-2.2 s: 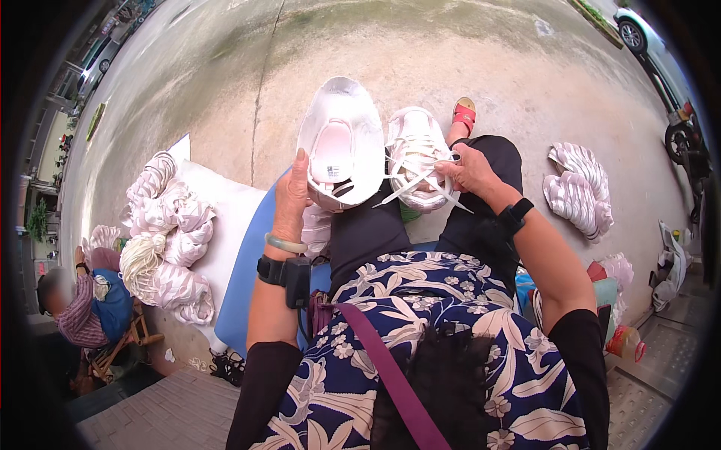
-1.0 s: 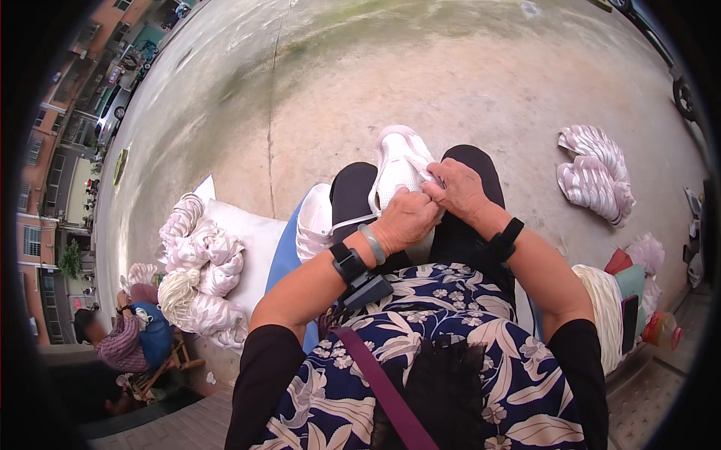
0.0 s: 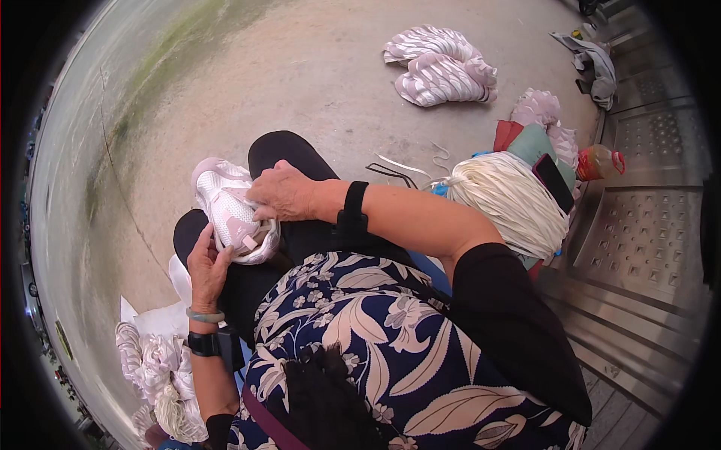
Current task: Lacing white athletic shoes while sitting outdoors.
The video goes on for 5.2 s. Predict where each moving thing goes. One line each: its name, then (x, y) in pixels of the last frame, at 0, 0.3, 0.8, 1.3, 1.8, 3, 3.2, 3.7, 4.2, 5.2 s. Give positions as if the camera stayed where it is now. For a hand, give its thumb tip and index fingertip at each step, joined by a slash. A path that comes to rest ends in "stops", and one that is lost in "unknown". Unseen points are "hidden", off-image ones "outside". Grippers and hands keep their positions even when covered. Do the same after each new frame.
white and pink shoe upper: (229, 208) (235, 204) (234, 205) (235, 207) (236, 206) (223, 202) (217, 199) (226, 205) stops
white shoelace: hidden hidden hidden (467, 181) (392, 158) (250, 202) (240, 214) (247, 209) (253, 216) (229, 195)
left hand: (229, 247)/(218, 222) (231, 249)/(217, 220) (231, 250)/(217, 221) (232, 250)/(216, 223) (232, 251)/(218, 223) (233, 226)/(240, 231) (236, 223)/(239, 223) (236, 231)/(237, 229) (242, 233)/(244, 232) (227, 205)/(220, 204)
right hand: (263, 213)/(267, 200) (434, 137)/(434, 136) (480, 174)/(480, 176) (476, 170)/(473, 172) (397, 150)/(398, 149) (254, 177)/(254, 171) (241, 205)/(251, 201) (263, 208)/(264, 195) (268, 215)/(272, 204) (243, 189)/(244, 188)

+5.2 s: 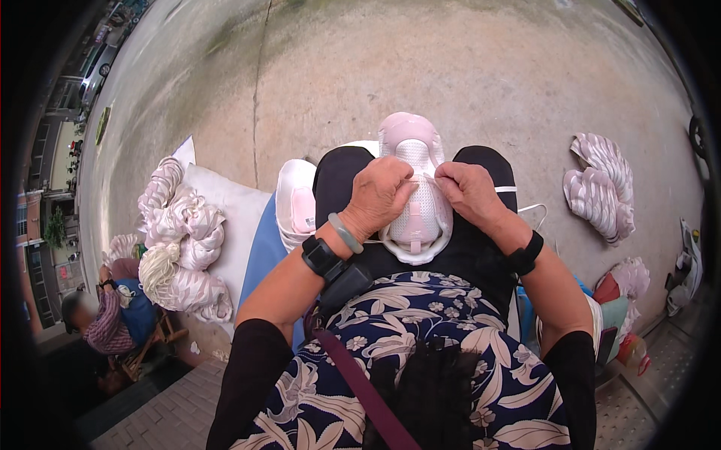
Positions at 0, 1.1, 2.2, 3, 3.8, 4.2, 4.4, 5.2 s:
white shoelace: (421, 178) (417, 174) (417, 177) (412, 179) (419, 176) (420, 184) (418, 196) (410, 222)
left hand: (414, 185)/(408, 179) (413, 178)/(408, 173) (408, 185)/(407, 176) (286, 176)/(287, 183) (343, 169)/(342, 169) (155, 139)/(158, 133) (120, 134)/(123, 125) (49, 174)/(54, 173)
right hand: (438, 184)/(437, 182) (431, 175)/(432, 175) (423, 181)/(429, 180) (457, 189)/(449, 177) (495, 190)/(496, 186) (637, 190)/(637, 182) (683, 197)/(684, 186) (687, 178)/(688, 173)

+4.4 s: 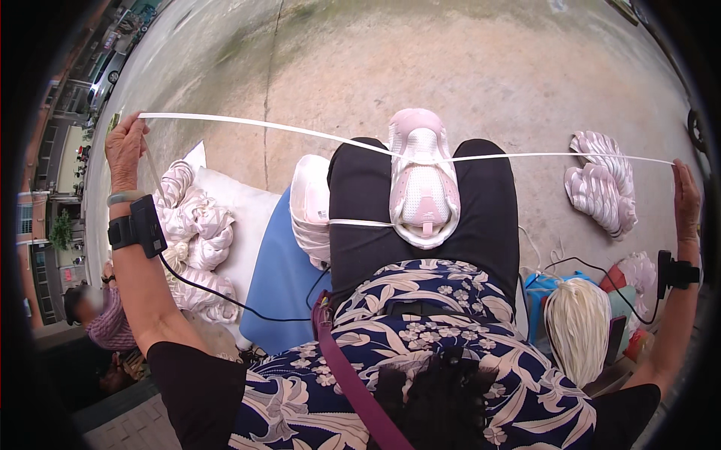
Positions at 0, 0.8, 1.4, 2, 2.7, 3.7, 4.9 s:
white shoelace: (422, 161) (416, 167) (423, 166) (425, 158) (414, 162) (413, 164) (403, 146)
left hand: (141, 120)/(144, 113) (65, 156)/(69, 155) (401, 195)/(399, 195) (424, 191)/(427, 180) (382, 157)/(384, 162) (398, 154)/(401, 160) (413, 161)/(409, 163)
right hand: (677, 171)/(677, 159) (679, 152)/(680, 148) (453, 176)/(453, 179) (441, 157)/(439, 159) (436, 165)/(439, 164) (427, 186)/(417, 175) (427, 180)/(420, 165)

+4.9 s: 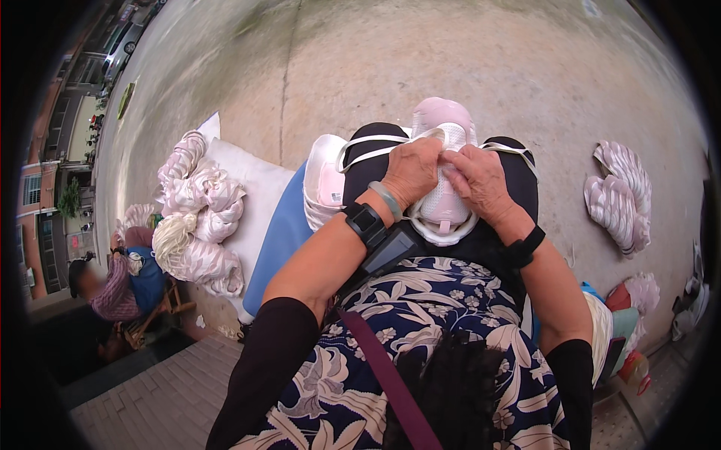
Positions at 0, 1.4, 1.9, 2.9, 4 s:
white shoelace: (428, 136) (420, 140) (428, 143) (458, 165) (472, 188)
left hand: (437, 153)/(433, 154) (420, 168)/(422, 159) (422, 168)/(429, 159) (430, 176)/(419, 169) (465, 153)/(467, 144)
right hand: (450, 174)/(444, 158) (431, 168)/(437, 160) (437, 166)/(444, 159) (565, 297)/(569, 305) (493, 161)/(492, 157)

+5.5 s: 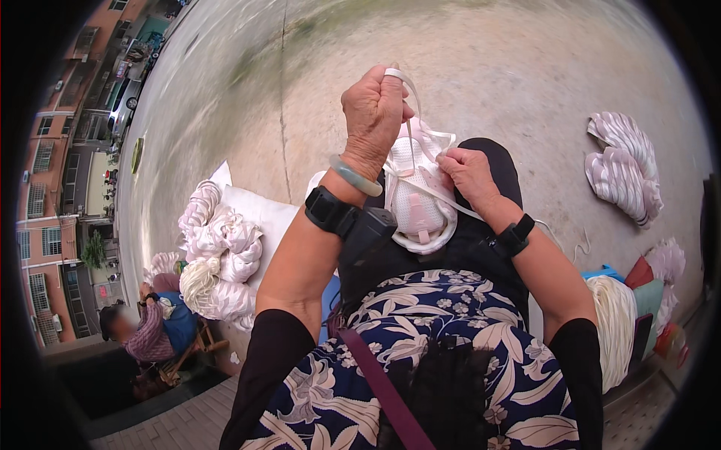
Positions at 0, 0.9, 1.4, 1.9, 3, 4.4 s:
white shoelace: (412, 169) (416, 165) (436, 145) (413, 172) (430, 178) (412, 180)
left hand: (393, 73)/(405, 89) (410, 78)/(420, 93) (417, 153)/(419, 134) (435, 210)/(437, 192) (427, 179)/(419, 182) (288, 271)/(284, 275)
right hand: (438, 161)/(439, 173) (430, 164)/(432, 165) (425, 167)/(429, 167) (426, 162)/(431, 161) (433, 179)/(434, 174) (432, 183)/(430, 167)

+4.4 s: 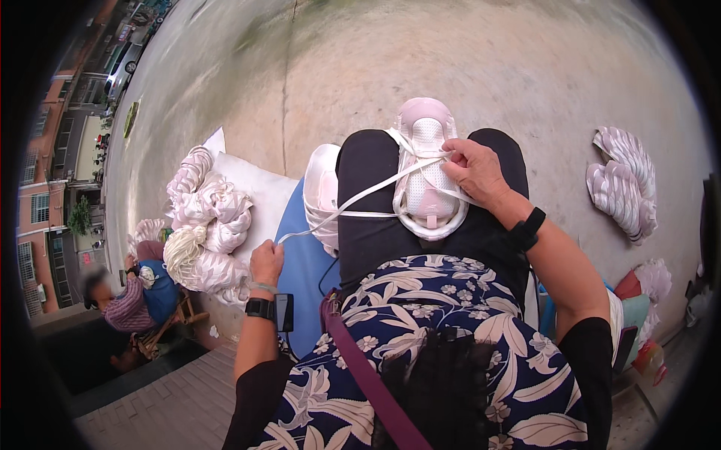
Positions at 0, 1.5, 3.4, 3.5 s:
white shoelace: (422, 162) (428, 157) (425, 178) (429, 179)
left hand: (279, 245)/(274, 249) (392, 147)/(395, 137) (370, 350)/(402, 353) (359, 370)/(394, 375)
right hand: (446, 168)/(445, 151) (462, 155)/(464, 162) (511, 221)/(500, 216) (503, 219)/(494, 214)

